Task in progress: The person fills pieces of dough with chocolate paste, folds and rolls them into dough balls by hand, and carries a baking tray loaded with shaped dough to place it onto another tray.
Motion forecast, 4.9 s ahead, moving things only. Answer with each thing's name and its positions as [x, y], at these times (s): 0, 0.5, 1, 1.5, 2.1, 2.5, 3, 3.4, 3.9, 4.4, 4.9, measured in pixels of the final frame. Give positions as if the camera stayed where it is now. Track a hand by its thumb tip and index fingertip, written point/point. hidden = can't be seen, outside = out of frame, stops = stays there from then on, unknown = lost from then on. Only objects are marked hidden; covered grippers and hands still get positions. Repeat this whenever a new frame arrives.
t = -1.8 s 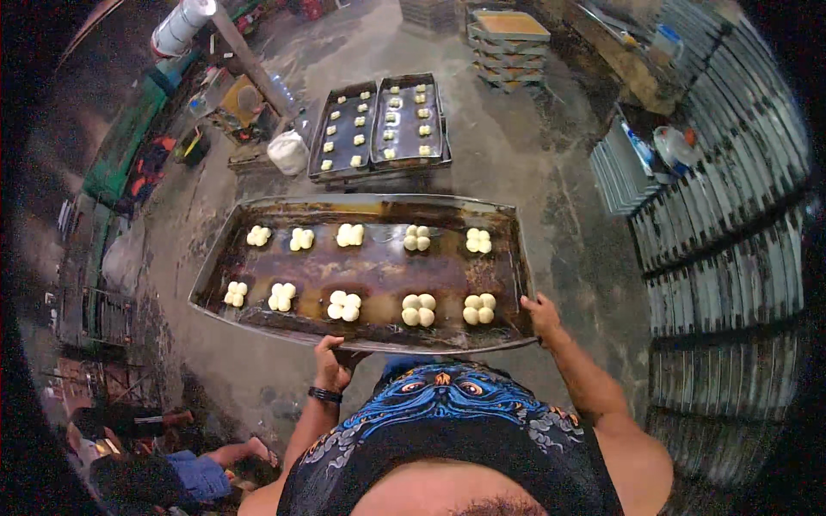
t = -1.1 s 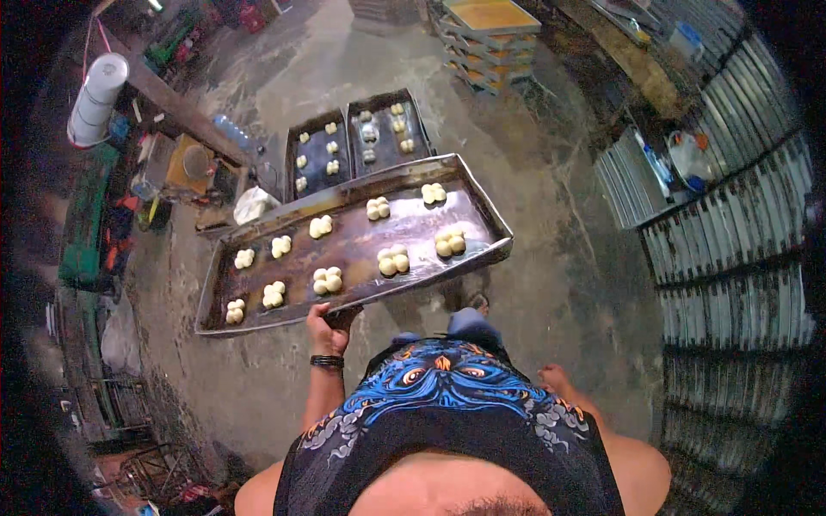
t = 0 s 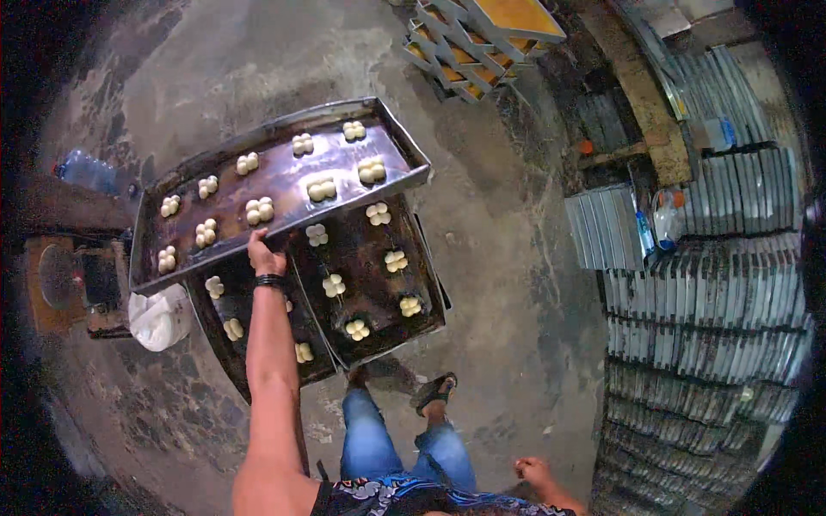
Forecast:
left hand: [262, 228]/[268, 219] [276, 234]/[281, 231] [318, 290]/[326, 296] outside outside outside outside unknown
right hand: [515, 463]/[513, 463] [497, 465]/[496, 466] [479, 479]/[477, 479] outside unknown

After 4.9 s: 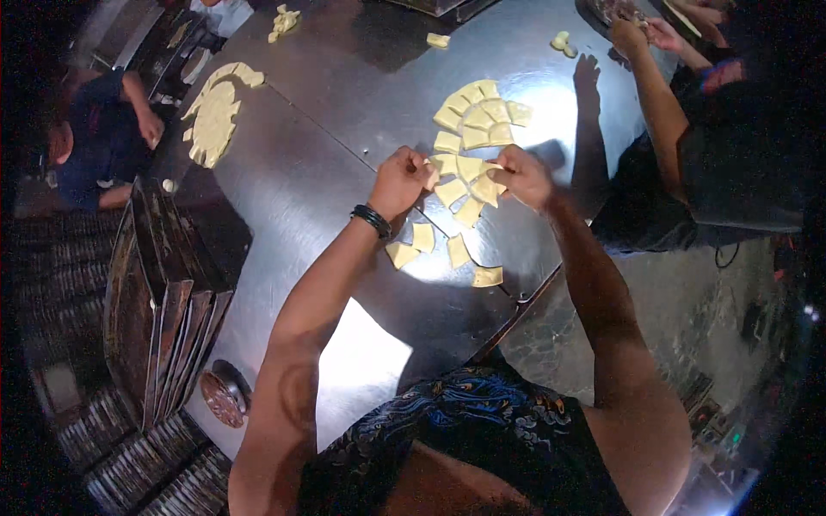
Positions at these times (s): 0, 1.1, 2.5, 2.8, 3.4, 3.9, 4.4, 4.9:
yellow dough piece: hidden hidden [474, 249] [329, 257] [349, 287] [300, 384] [300, 427] [258, 388]
yellow dough piece: [430, 173] [241, 341] [234, 357] stops
bunch of cut dough pieces: [470, 183] [273, 324] stops
pair of cut dough pieces: [412, 245] [412, 245] [405, 261] [233, 241] [255, 280] stops
yellow dough piece: [488, 276] [488, 276] [484, 272] [350, 275] [335, 287] [324, 296] stops
left hand: [430, 167]/[419, 168] [250, 332]/[237, 326] [409, 256]/[398, 256] [240, 242]/[231, 246] [313, 313]/[315, 305] [257, 415]/[262, 410] [264, 451]/[273, 438] [281, 465]/[280, 459]
right hand: [490, 174]/[496, 169] [332, 267]/[327, 254] [459, 267]/[461, 252] [323, 275]/[318, 256] [344, 323]/[327, 301] [291, 422]/[280, 412] [279, 457]/[269, 444] [248, 413]/[243, 412]

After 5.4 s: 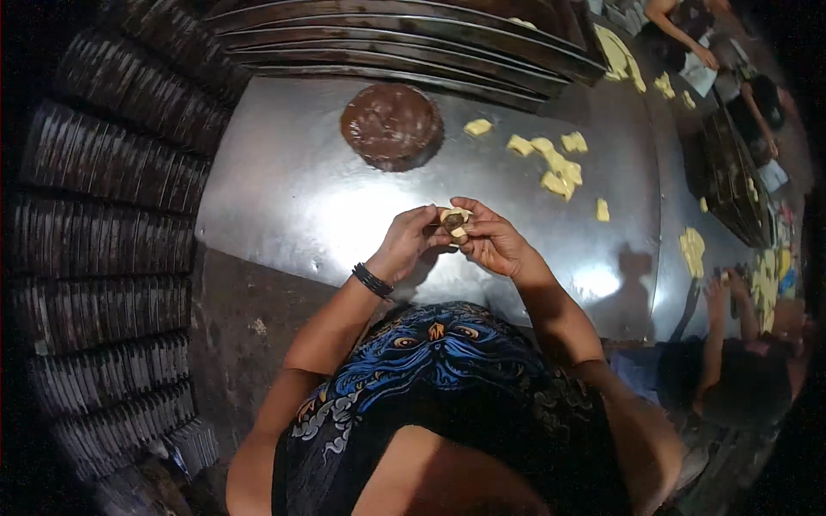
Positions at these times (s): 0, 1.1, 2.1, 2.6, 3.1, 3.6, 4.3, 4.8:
yellow dough piece: [454, 223] [510, 248] [515, 231] [488, 198] stops
yellow dough piece: [478, 126] [478, 126] [478, 126] [481, 126] [439, 209] [385, 208] [387, 187] [450, 243]
left hand: [430, 202]/[451, 213] [462, 235]/[468, 226] [378, 251]/[375, 234] [348, 245]/[348, 230] [412, 187]/[406, 179] [357, 201]/[384, 202] [342, 186]/[377, 191] [434, 244]/[441, 235]
right hand: [468, 226]/[453, 202] [510, 261]/[510, 255] [500, 238]/[506, 222] [474, 129]/[488, 128] [438, 208]/[442, 195] [394, 204]/[382, 192] [410, 186]/[395, 173] [470, 239]/[459, 228]

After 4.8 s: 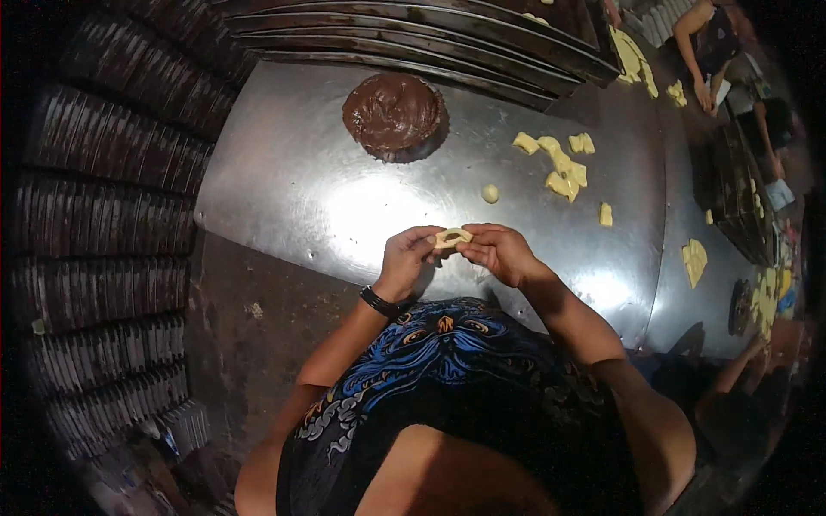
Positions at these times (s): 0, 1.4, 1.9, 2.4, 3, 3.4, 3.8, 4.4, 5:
yellow dough piece: [450, 239] [511, 233] [507, 196] stops
yellow dough piece: [525, 142] [525, 142] [525, 142] [533, 154] [417, 237] [387, 136] [393, 145] [463, 229] [416, 206]
left hand: [434, 239]/[441, 230] [368, 257]/[366, 246] [364, 237]/[368, 226] [363, 240]/[365, 230] [407, 188]/[400, 176] [354, 191]/[362, 186] [321, 185]/[338, 181] [442, 224]/[451, 218] [417, 230]/[439, 204]
right hand: [471, 235]/[460, 224] [504, 234]/[507, 228] [506, 174]/[511, 175] [532, 164]/[529, 155] [430, 228]/[422, 194] [406, 144]/[394, 130] [420, 150]/[413, 133] [485, 235]/[471, 218] [439, 218]/[442, 206]

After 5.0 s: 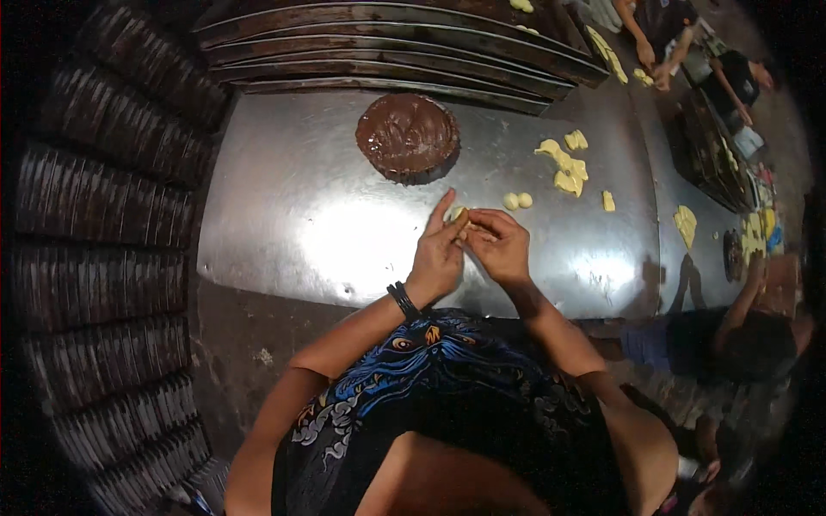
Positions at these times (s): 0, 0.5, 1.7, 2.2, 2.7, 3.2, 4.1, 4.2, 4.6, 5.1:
yellow dough piece: [458, 218] [510, 251] [510, 196] stops
yellow dough piece: [565, 182] [565, 182] [565, 182] [567, 172] [518, 237] [501, 222] [375, 191] [392, 153] [406, 172] [469, 227]
yellow dough piece: hidden hidden hidden hidden [525, 225] [409, 249] [313, 208] stops
left hand: [452, 242]/[471, 213] [417, 248]/[427, 239] [388, 243]/[384, 235] [391, 244]/[390, 239] [463, 236]/[461, 228] [416, 227]/[415, 227] [358, 191]/[364, 188] [353, 195]/[361, 195] [342, 196]/[355, 194] [446, 227]/[453, 219]
right hand: [472, 227]/[471, 215] [504, 264]/[501, 264] [503, 174]/[514, 173] [555, 176]/[572, 176] [504, 241]/[505, 228] [504, 220]/[496, 209] [389, 200]/[378, 178] [402, 166]/[394, 147] [424, 173]/[414, 161] [482, 229]/[468, 213]

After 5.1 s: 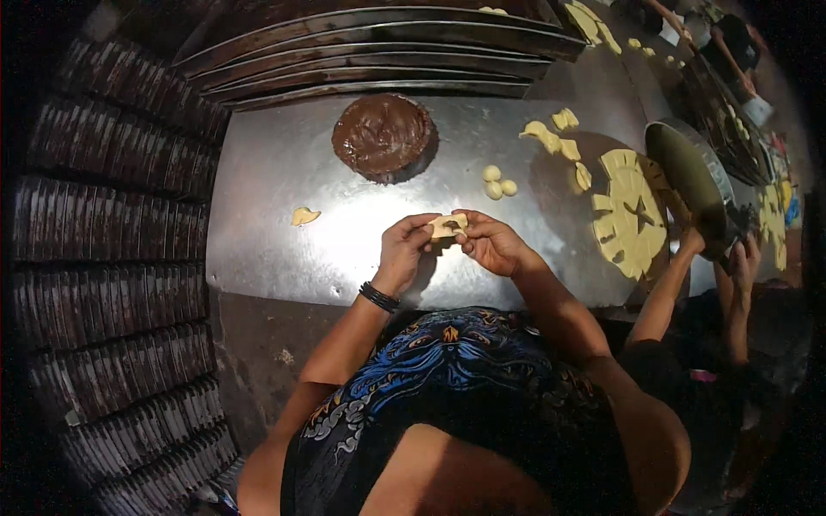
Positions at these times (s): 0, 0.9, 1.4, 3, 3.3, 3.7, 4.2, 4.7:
yellow dough piece: [448, 227] [494, 247] hidden [507, 175] stops
yellow dough piece: [305, 215] [305, 215] [311, 213] [411, 240] [402, 161] [414, 191] [460, 232] [438, 233]
left hand: [429, 228]/[437, 219] [384, 220]/[390, 210] [291, 218]/[284, 210] [380, 204]/[390, 199] [342, 223]/[349, 222] [357, 187]/[388, 191] [437, 229]/[445, 222] [428, 234]/[444, 224]
right hand: [466, 228]/[453, 212] [490, 271]/[491, 262] [495, 237]/[499, 235] [414, 237]/[396, 226] [409, 157]/[400, 150] [432, 184]/[415, 168] [484, 236]/[472, 223] [451, 233]/[450, 223]

